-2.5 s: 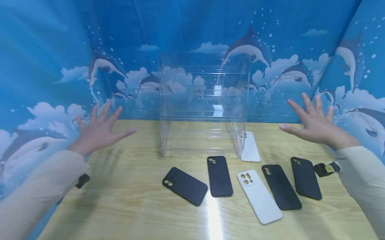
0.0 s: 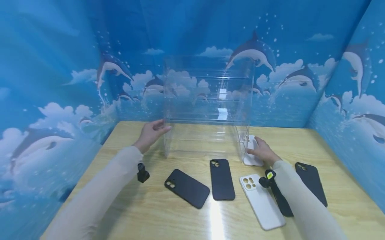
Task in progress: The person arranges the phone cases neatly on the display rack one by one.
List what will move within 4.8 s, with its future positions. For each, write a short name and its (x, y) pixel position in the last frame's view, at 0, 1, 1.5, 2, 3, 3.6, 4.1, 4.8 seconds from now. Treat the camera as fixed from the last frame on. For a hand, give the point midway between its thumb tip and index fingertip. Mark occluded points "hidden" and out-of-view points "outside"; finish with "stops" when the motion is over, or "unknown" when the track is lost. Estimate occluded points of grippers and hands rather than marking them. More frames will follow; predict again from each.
white phone case: (253, 151) (254, 150) (254, 150) (258, 148) (271, 118) (275, 79) (261, 54) (243, 44)
right hand: (250, 143) (253, 148) (253, 148) (259, 145) (271, 117) (273, 76) (259, 53) (241, 44)

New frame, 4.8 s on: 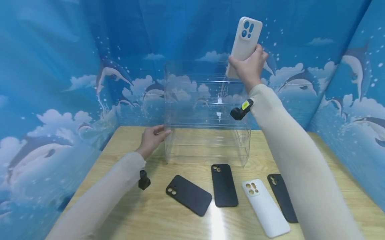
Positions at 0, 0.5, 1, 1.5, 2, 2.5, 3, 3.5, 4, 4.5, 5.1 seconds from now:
white phone case: (244, 48) (238, 48) (234, 48) (234, 52) (233, 55) stops
right hand: (241, 48) (236, 47) (232, 47) (233, 51) (232, 54) (233, 54) (234, 55) (233, 57) (233, 56) (238, 59) (255, 84)

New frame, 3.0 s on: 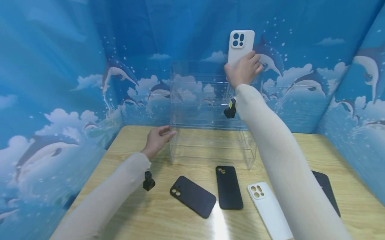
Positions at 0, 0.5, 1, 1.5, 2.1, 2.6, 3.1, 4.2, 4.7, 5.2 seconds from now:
white phone case: (270, 211) (270, 211) (270, 211) (270, 211) (270, 211) (270, 211) (270, 211) (268, 209) (266, 209) (266, 202)
right hand: (241, 55) (240, 57) (240, 56) (246, 59) (264, 85) (268, 136) (263, 177) (263, 199) (263, 198) (262, 192)

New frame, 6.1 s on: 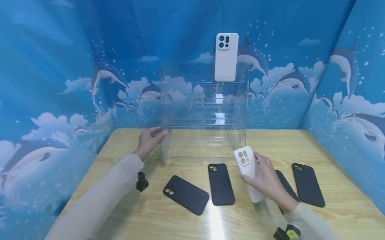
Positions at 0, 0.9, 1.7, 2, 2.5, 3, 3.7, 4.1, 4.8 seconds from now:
white phone case: (250, 174) (236, 136) (222, 99) (216, 87) (214, 63) (208, 53) (207, 52) (206, 53) (193, 56)
right hand: (248, 163) (234, 124) (221, 89) (214, 77) (214, 53) (211, 43) (211, 42) (209, 43) (202, 57)

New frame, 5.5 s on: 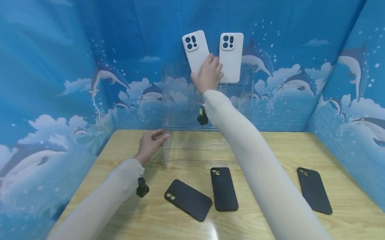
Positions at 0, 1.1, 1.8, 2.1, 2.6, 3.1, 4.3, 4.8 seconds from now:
white phone case: (198, 56) (207, 57) stops
right hand: (201, 62) (203, 62) (211, 74) (219, 89) (248, 113) (291, 138) (310, 179) (308, 179)

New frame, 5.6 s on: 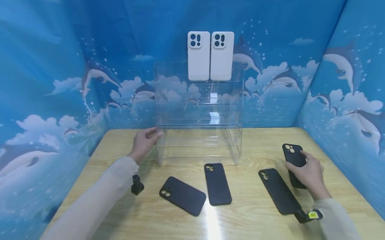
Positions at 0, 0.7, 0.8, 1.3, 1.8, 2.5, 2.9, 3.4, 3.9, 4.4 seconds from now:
black phone case: (296, 165) (273, 146) (270, 143) (256, 129) (243, 116) (230, 86) (226, 73) (223, 75) (224, 80) (224, 80)
right hand: (295, 156) (273, 136) (270, 133) (256, 119) (244, 106) (230, 76) (227, 62) (225, 64) (225, 69) (225, 70)

